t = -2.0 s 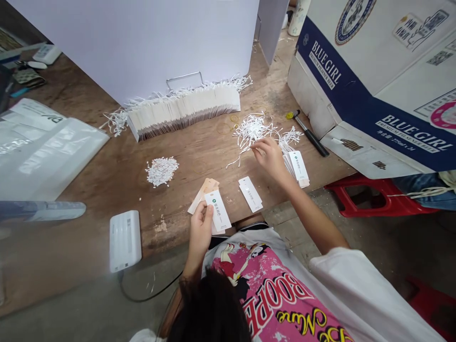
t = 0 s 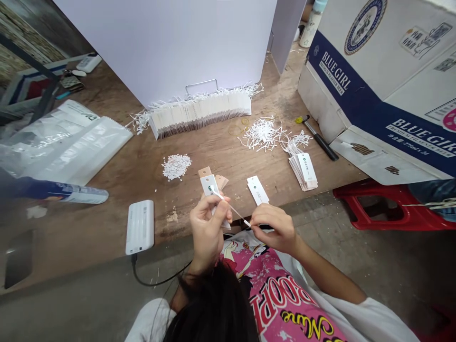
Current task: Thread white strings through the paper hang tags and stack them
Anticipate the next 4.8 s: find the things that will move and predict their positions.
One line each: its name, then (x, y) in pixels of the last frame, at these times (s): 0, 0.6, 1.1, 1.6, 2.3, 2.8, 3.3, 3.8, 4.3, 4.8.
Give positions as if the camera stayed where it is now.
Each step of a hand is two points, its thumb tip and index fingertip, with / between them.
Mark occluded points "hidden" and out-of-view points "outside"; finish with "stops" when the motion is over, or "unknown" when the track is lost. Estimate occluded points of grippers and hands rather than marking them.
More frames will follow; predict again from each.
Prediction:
white and tan paper hang tag pair: (212, 191) (234, 198) (237, 198) (234, 196) (227, 190) (238, 198) (250, 207) (252, 212) (253, 212) (257, 217)
white string with plastic lock: (237, 213) (247, 201) (256, 201) (246, 202) (244, 200) (252, 207) (258, 203) (259, 208) (260, 206) (269, 208)
left hand: (228, 200)/(227, 202) (247, 207)/(250, 205) (252, 208)/(253, 211) (249, 205)/(247, 207) (244, 198)/(243, 199) (253, 208)/(253, 212) (250, 212)/(250, 199) (251, 216)/(256, 209) (253, 214)/(257, 208) (259, 220)/(264, 213)
right hand: (252, 223)/(249, 228) (250, 201)/(250, 201) (256, 191)/(261, 193) (254, 200)/(249, 194) (251, 217)/(246, 207) (255, 209)/(254, 207) (259, 202)/(258, 209) (261, 207)/(258, 213) (261, 205)/(260, 212) (266, 205)/(270, 208)

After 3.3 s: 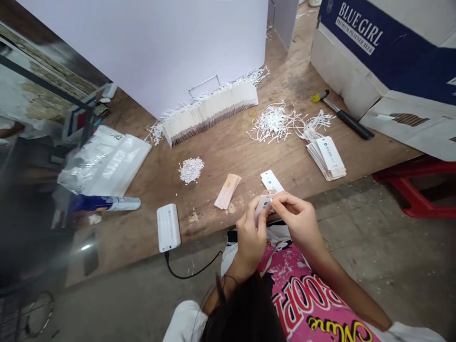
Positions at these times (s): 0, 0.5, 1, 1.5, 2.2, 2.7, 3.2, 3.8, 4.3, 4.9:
white and tan paper hang tag pair: (263, 205) (265, 211) (266, 210) (271, 215) (263, 209) (263, 214) (262, 218) (269, 223) (264, 224) (261, 222)
white string with plastic lock: (271, 201) (272, 207) (273, 204) (283, 206) (282, 204) (280, 201) (291, 200) (296, 216) (293, 222) (287, 220)
left hand: (263, 210)/(262, 197) (264, 215)/(270, 207) (267, 212)/(271, 206) (273, 218)/(278, 211) (268, 210)/(269, 204) (272, 215)/(269, 206) (272, 220)/(266, 212) (257, 221)/(262, 217) (252, 221)/(257, 221) (253, 228)/(253, 226)
right hand: (271, 200)/(271, 208) (273, 206)/(271, 212) (273, 203)/(273, 210) (279, 204)/(284, 205) (297, 209)/(290, 210) (290, 209)/(286, 201) (310, 210)/(305, 200) (325, 216)/(323, 213) (328, 225)/(328, 222) (325, 219)/(318, 214)

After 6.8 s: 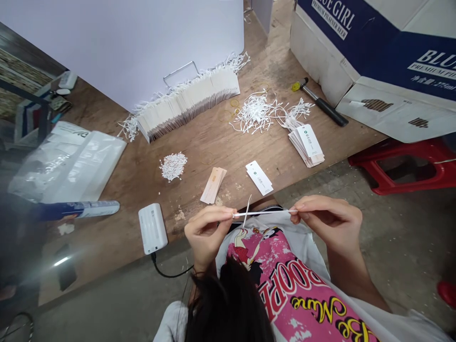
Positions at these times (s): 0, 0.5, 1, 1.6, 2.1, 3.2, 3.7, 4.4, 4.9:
white and tan paper hang tag pair: (247, 212) (243, 209) (245, 208) (257, 222) (259, 223) (268, 199) (306, 188) (306, 141) (308, 138)
white string with plastic lock: (265, 213) (261, 214) (258, 218) (254, 215) (259, 216) (269, 192) (300, 157) (294, 114) (297, 118)
left hand: (231, 216)/(232, 217) (229, 214)/(224, 211) (232, 212)/(228, 208) (254, 216)/(252, 210) (258, 215)/(259, 211) (270, 189)/(267, 187) (297, 142)/(301, 142) (293, 99)/(295, 98) (213, 175)/(208, 173)
right hand: (299, 213)/(298, 212) (301, 219)/(300, 218) (307, 227)/(305, 230) (260, 216)/(274, 201) (259, 215)/(275, 198) (265, 206)/(264, 190) (309, 179)/(299, 172) (319, 131)/(320, 127) (262, 188)/(270, 181)

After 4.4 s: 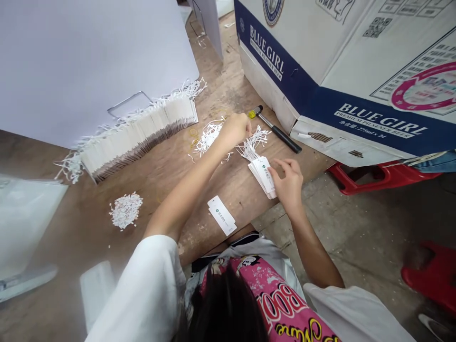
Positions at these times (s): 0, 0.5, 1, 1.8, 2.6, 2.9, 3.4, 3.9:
white printed hang tag: (222, 215) (223, 215) (226, 220) (186, 240) (176, 242) (179, 239) (182, 238) (135, 234)
tan paper hang tag: (173, 231) (174, 231) (170, 233) (184, 265) (181, 267) (184, 264) (187, 264) hidden
white string with plastic lock: hidden hidden hidden hidden (208, 153) (202, 152) (200, 158) (160, 236)
left hand: (247, 134)/(249, 132) (169, 224)/(166, 218) (165, 235)/(164, 228) (181, 252)/(183, 233) (176, 244)/(174, 235) (179, 241)/(171, 223) (182, 241)/(177, 222) (146, 245)/(153, 227)
right hand: (273, 167)/(274, 162) (227, 228)/(234, 219) (228, 228)/(238, 226) (184, 253)/(198, 249) (207, 153)/(206, 155) (197, 148)/(199, 141) (196, 152)/(202, 149) (161, 233)/(181, 229)

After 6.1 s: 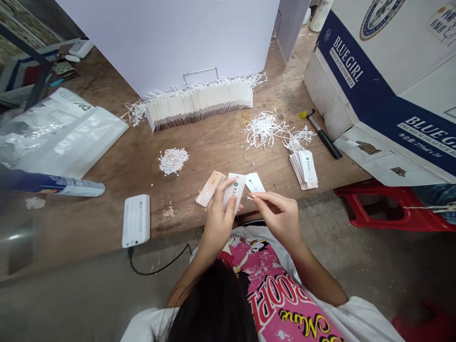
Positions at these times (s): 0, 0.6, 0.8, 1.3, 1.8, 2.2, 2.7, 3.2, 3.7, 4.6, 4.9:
white printed hang tag: (234, 191) (242, 199) (243, 201) (252, 216) (246, 206) (240, 207) (240, 211) (247, 217) (243, 212) (245, 214) (248, 212)
white string with plastic lock: (250, 198) (248, 196) (251, 196) (260, 210) (273, 204) (267, 203) (269, 202) (274, 204) (265, 207) (256, 209) (257, 206)
left hand: (237, 197)/(236, 182) (240, 205)/(250, 195) (239, 206)/(252, 197) (249, 216)/(264, 212) (243, 213)/(249, 204) (248, 207)/(249, 204) (252, 213)/(247, 214) (256, 217)/(256, 218) (251, 212)/(253, 211) stops
right hand: (253, 198)/(246, 197) (250, 195)/(247, 202) (250, 197)/(247, 205) (255, 210)/(257, 208) (286, 211)/(286, 207) (275, 216)/(272, 210) (280, 213)/(279, 204) (290, 206)/(294, 201) (257, 226)/(258, 222) (258, 216)/(252, 214) (257, 214)/(256, 214)

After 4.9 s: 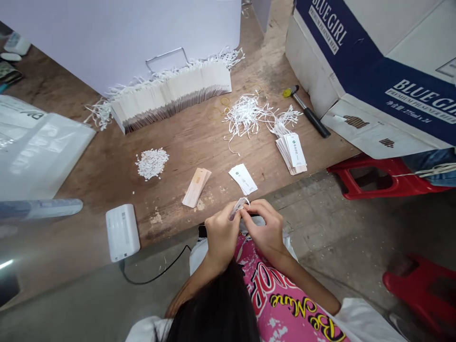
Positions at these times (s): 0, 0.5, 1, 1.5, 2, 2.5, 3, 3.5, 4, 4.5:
white printed hang tag: (237, 207) (267, 193) (303, 158) (295, 152) stops
white string with plastic lock: (245, 200) (285, 194) (310, 123) (280, 126) stops
white printed hang tag: (244, 179) (244, 179) (244, 179) (244, 179) (242, 179) (247, 183) (251, 180) (228, 195) (207, 198) (211, 200)
tan paper hang tag: (196, 187) (196, 187) (196, 187) (196, 187) (198, 182) (197, 185) (198, 185) (211, 188) (214, 214) (216, 219)
left hand: (238, 209)/(242, 207) (270, 195)/(272, 196) (308, 170)/(305, 174) (311, 169)/(310, 183) (199, 181)/(194, 179) (191, 185)/(189, 182) (191, 187)/(190, 186) (219, 193)/(217, 182) (210, 187)/(205, 184) (216, 187)/(211, 183)
right hand: (244, 210)/(243, 211) (303, 193)/(298, 193) (321, 101)/(314, 105) (282, 109)/(279, 110) (252, 196)/(243, 186) (259, 195)/(249, 190) (262, 193)/(256, 185) (234, 217)/(225, 213) (247, 150)/(240, 150) (240, 130)/(237, 132)

